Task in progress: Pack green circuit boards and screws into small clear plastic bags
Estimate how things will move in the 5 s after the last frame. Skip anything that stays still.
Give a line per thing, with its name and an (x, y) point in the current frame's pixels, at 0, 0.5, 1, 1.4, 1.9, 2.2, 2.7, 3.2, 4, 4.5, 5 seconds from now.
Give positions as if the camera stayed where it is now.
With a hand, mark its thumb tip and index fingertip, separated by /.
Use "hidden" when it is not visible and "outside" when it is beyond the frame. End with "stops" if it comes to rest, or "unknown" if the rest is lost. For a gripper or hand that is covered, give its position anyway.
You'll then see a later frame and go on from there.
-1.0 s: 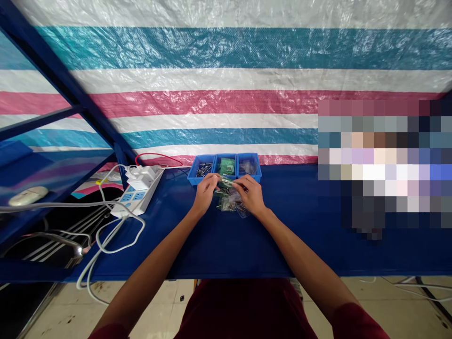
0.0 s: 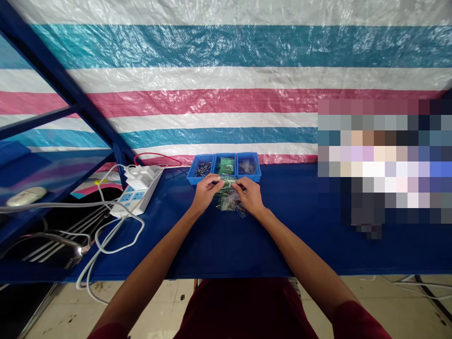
clear bag with green circuit board: (227, 184) (225, 186) (228, 185) (226, 182) (225, 186) (229, 188) (220, 162) (228, 166) stops
small clear plastic bag: hidden hidden hidden hidden hidden hidden hidden hidden (237, 192) (236, 189) (229, 187)
left hand: (225, 183)/(221, 185) (219, 177)/(222, 181) (226, 184)/(225, 182) (223, 181)/(217, 173) (219, 177)/(224, 186) (228, 187)/(228, 188) (218, 161)/(217, 160) (228, 169)/(230, 170) (221, 182)/(225, 181) (221, 182)/(225, 181) (228, 184)/(226, 186)
right hand: (233, 184)/(233, 189) (233, 186)/(230, 183) (234, 183)/(231, 187) (231, 186)/(229, 182) (235, 182)/(233, 185) (237, 182)/(234, 183) (241, 179)/(236, 179) (240, 181)/(234, 180) (241, 191)/(242, 189) (244, 185)/(239, 185) (235, 183)/(233, 184)

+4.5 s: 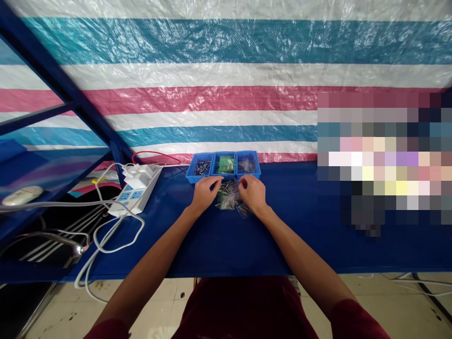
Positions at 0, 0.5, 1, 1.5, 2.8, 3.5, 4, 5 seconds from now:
small clear plastic bag: (235, 187) (228, 186) (224, 183) (230, 183) (225, 181) (228, 180) (227, 184) (228, 187)
left hand: (220, 181)/(224, 180) (227, 183)/(225, 184) (224, 181)/(222, 177) (226, 182)/(226, 181) (221, 178)/(219, 187) (223, 180)/(223, 178) (225, 182)/(226, 178) (227, 186)/(228, 186)
right hand: (243, 184)/(239, 184) (235, 182)/(232, 183) (228, 189)/(225, 186) (238, 179)/(234, 182) (233, 186)/(227, 176) (238, 181)/(231, 175) (233, 184)/(228, 182) (232, 183)/(229, 184)

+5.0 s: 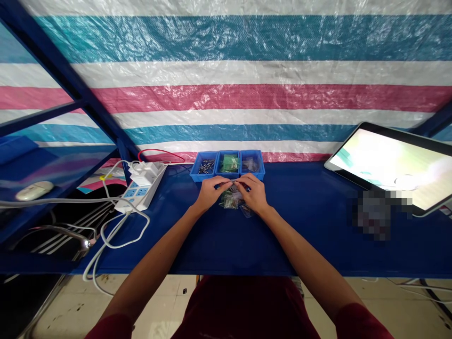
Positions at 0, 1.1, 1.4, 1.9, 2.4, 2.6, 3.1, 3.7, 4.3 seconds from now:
small clear plastic bag: (232, 186) (234, 185) (235, 185) (233, 184) (249, 165) stops
left hand: (231, 184)/(232, 184) (231, 182)/(232, 182) (232, 184)/(231, 183) (229, 182)/(229, 181) (224, 175)/(225, 176) (225, 177)/(226, 178) (227, 179)/(228, 181) (230, 182)/(231, 181) (229, 180)/(227, 190)
right hand: (237, 182)/(233, 183) (237, 181)/(233, 182) (239, 180)/(237, 183) (234, 186)/(234, 190) (245, 174)/(247, 165) (247, 178)/(245, 173) (250, 188)/(249, 189) (236, 185)/(234, 187) (236, 183)/(234, 187)

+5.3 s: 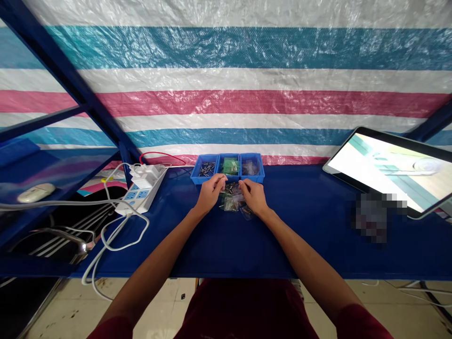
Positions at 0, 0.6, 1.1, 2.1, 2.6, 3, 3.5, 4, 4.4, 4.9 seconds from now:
small clear plastic bag: hidden hidden hidden (239, 194) (239, 194) (240, 195) (240, 197) (238, 193) (236, 189) (229, 187)
small dark screw: (226, 179) (233, 185) (232, 184) (217, 174) hidden hidden hidden hidden hidden hidden
left hand: (225, 179)/(228, 181) (231, 186)/(230, 182) (231, 185)/(230, 182) (215, 174)/(218, 173) (214, 171)/(212, 161) (222, 178)/(223, 171) (238, 209)/(240, 196) (237, 199)/(238, 189) (235, 190)/(235, 183) (228, 181)/(226, 180)

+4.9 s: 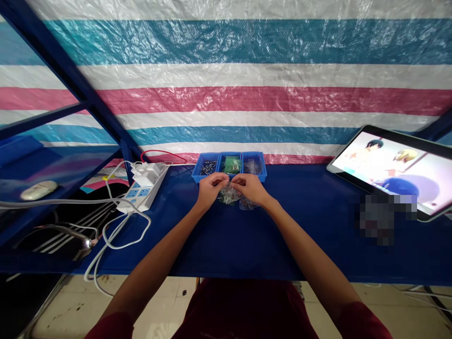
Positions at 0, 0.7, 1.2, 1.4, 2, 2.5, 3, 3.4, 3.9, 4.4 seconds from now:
small clear plastic bag: (230, 186) (233, 187) (233, 188) (235, 189) (233, 184) (231, 182) (233, 183) (232, 185) (252, 168) (253, 166)
left hand: (229, 181)/(228, 179) (233, 187)/(232, 187) (230, 183)/(229, 185) (232, 185)/(231, 188) (231, 183)/(230, 188) (223, 177)/(228, 175) (230, 182)/(228, 185) (227, 178)/(229, 175) (233, 180)/(234, 182) (232, 184)/(234, 186)
right hand: (232, 186)/(231, 185) (237, 185)/(236, 187) (237, 184)/(236, 187) (238, 183)/(237, 185) (240, 187)/(233, 180) (238, 185)/(234, 184) (239, 184)/(234, 178) (237, 186)/(233, 184) (255, 171)/(254, 171) (254, 194)/(254, 195)

